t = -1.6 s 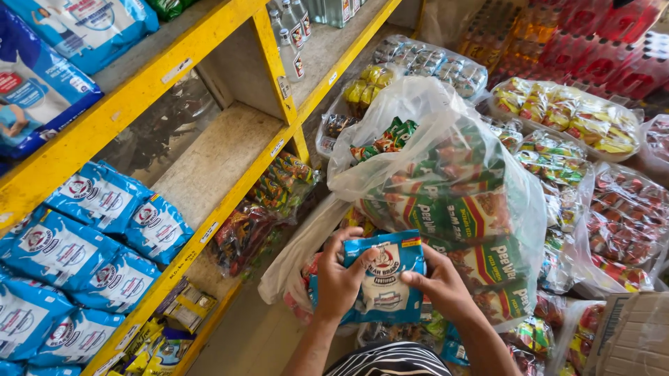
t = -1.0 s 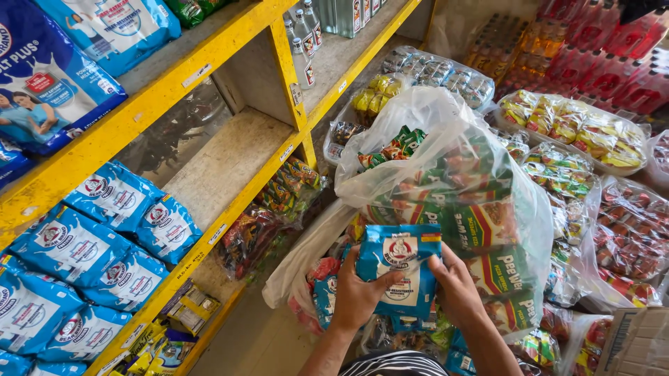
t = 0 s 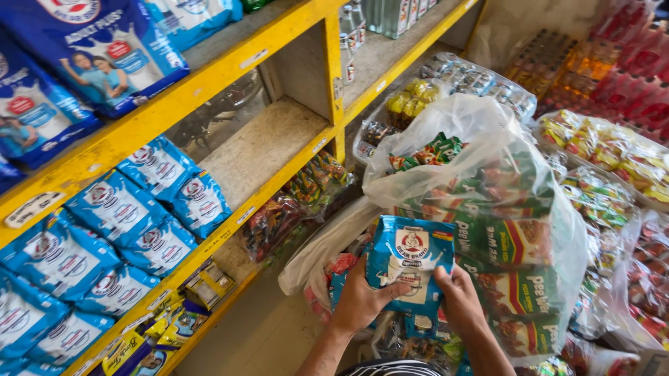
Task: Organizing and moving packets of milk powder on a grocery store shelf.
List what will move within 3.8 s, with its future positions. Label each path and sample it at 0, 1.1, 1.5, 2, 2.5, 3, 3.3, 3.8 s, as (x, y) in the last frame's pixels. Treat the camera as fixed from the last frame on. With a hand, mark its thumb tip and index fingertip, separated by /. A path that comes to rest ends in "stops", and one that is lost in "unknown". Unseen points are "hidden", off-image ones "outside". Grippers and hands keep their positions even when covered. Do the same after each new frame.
light blue Bear Brand milk powder packet: (411, 265) (54, 317) outside outside outside outside hidden hidden
left hand: (411, 288)/(401, 258) (40, 370)/(39, 314) outside unknown
right hand: (435, 269)/(425, 262) (158, 306)/(163, 265) outside outside outside outside outside (91, 295)/(94, 276)

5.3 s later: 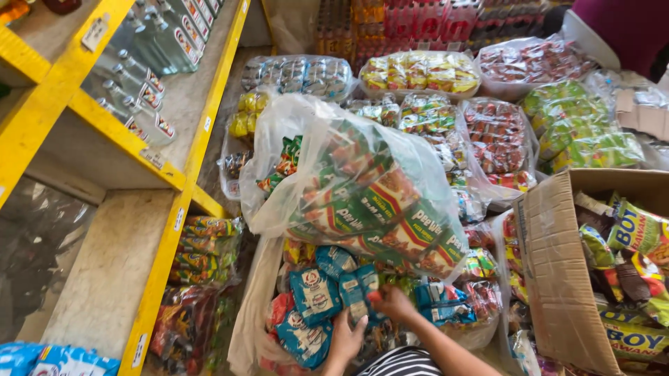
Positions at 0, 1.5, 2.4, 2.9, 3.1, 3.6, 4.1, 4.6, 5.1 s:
light blue Bear Brand milk powder packet: (359, 294) (317, 320) (303, 295) (314, 279) (332, 310) (305, 328) (300, 319) (229, 366) outside
left hand: (366, 319)/(357, 309) (284, 297)/(294, 290) (289, 299)/(286, 285) (325, 326)/(321, 317) (330, 327)/(276, 292) (303, 307)/(301, 309) (295, 328)/(265, 293) outside/(215, 350) outside
right hand: (372, 304)/(379, 297) (363, 327)/(339, 295) (356, 284)/(343, 276) (344, 271)/(334, 267) (347, 267)/(323, 261) (364, 236)/(380, 235) (326, 269)/(322, 265) (282, 346)/(270, 312) outside

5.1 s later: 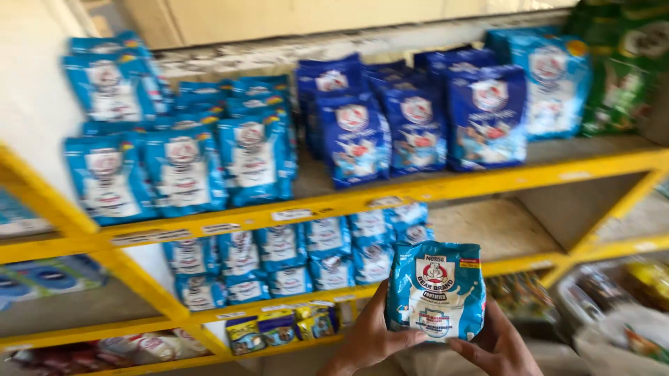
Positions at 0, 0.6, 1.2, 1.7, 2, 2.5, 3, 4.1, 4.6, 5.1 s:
light blue Bear Brand milk powder packet: (435, 292) (188, 142) (97, 91) (95, 90) (95, 90) (95, 90) hidden hidden hidden hidden
left hand: (424, 336)/(412, 277) (155, 189)/(132, 148) (103, 138)/(67, 121) (119, 152)/(99, 135) (177, 179)/(166, 167) (306, 255)/(302, 244) outside outside outside outside
right hand: (453, 341)/(458, 295) (215, 186)/(237, 162) (126, 124)/(147, 112) (128, 124)/(141, 97) (162, 130)/(161, 111) (372, 256)/(371, 248) outside outside outside outside

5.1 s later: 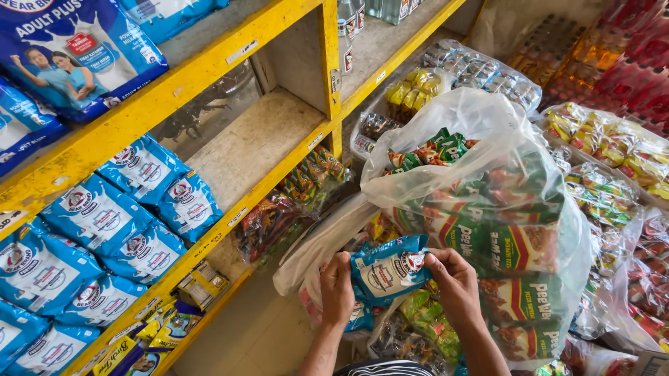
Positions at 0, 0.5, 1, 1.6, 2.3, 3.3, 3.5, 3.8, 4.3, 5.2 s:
light blue Bear Brand milk powder packet: (390, 272) (392, 271) (401, 293) (392, 280) (397, 290) (361, 304) (364, 306) (376, 281) (355, 314) (312, 253)
left hand: (344, 255)/(350, 273) (333, 257)/(347, 263) (385, 286)/(380, 279) (370, 254)/(369, 257) (397, 270)/(388, 249) (335, 253)/(332, 253) (338, 257)/(332, 260) (323, 266)/(324, 267) (336, 288)/(336, 279) (309, 303)/(293, 268)
right hand: (430, 259)/(424, 254) (438, 256)/(439, 255) (418, 291)/(421, 279) (412, 275)/(402, 244) (409, 269)/(405, 253) (386, 321)/(373, 279) (392, 320)/(379, 282) (394, 307)/(395, 256) (385, 327)/(378, 275) (340, 280)/(334, 242)

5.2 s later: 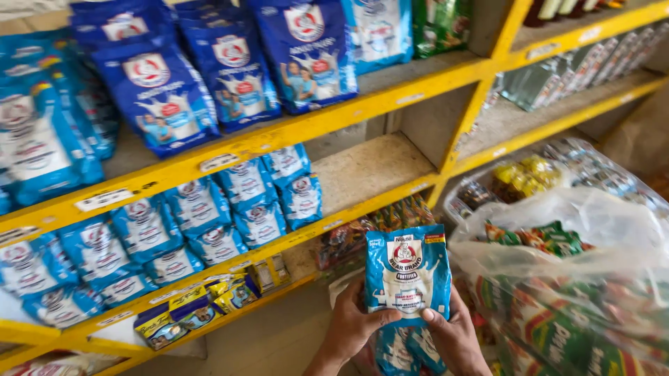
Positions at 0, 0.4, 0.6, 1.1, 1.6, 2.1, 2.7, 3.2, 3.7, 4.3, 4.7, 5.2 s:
light blue Bear Brand milk powder packet: (408, 275) (317, 240) (248, 227) (21, 114) outside outside outside stops
left hand: (399, 314)/(388, 280) (292, 293)/(287, 258) (213, 286)/(215, 252) outside outside outside outside (147, 210)/(152, 202) (375, 348)/(376, 346) outside outside/(407, 359) (413, 336)/(407, 318)
right hand: (426, 309)/(424, 276) (340, 272)/(341, 236) (273, 259)/(277, 220) (35, 164)/(50, 138) outside outside outside (178, 168)/(179, 151) (424, 332)/(425, 329) outside (448, 346)/(458, 338) (448, 339)/(452, 338)

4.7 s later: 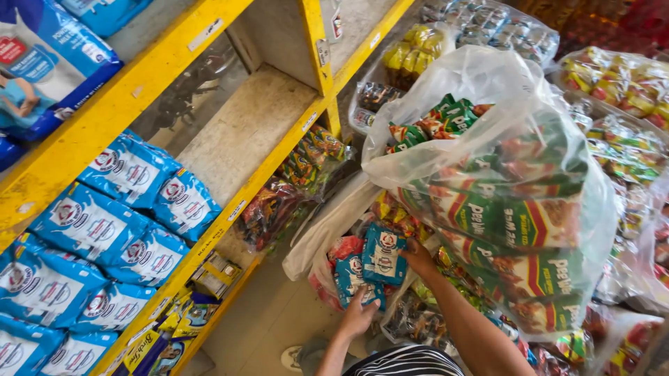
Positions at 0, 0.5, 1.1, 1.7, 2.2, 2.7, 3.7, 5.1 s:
light blue Bear Brand milk powder packet: (385, 254) (374, 261) (392, 263) (389, 265) (396, 274) (378, 260) (93, 294) outside
left hand: (378, 301)/(366, 286) (360, 269)/(349, 255) (371, 248)/(368, 248) (371, 278)/(353, 245) (383, 283)/(381, 262) (378, 298)/(349, 246) outside/(16, 355) outside
right hand: (398, 253)/(404, 240) (393, 250)/(397, 246) (415, 256)/(414, 254) (416, 251)/(423, 251) (427, 229)/(435, 218) (401, 274)/(395, 254) (139, 327)/(127, 277) outside

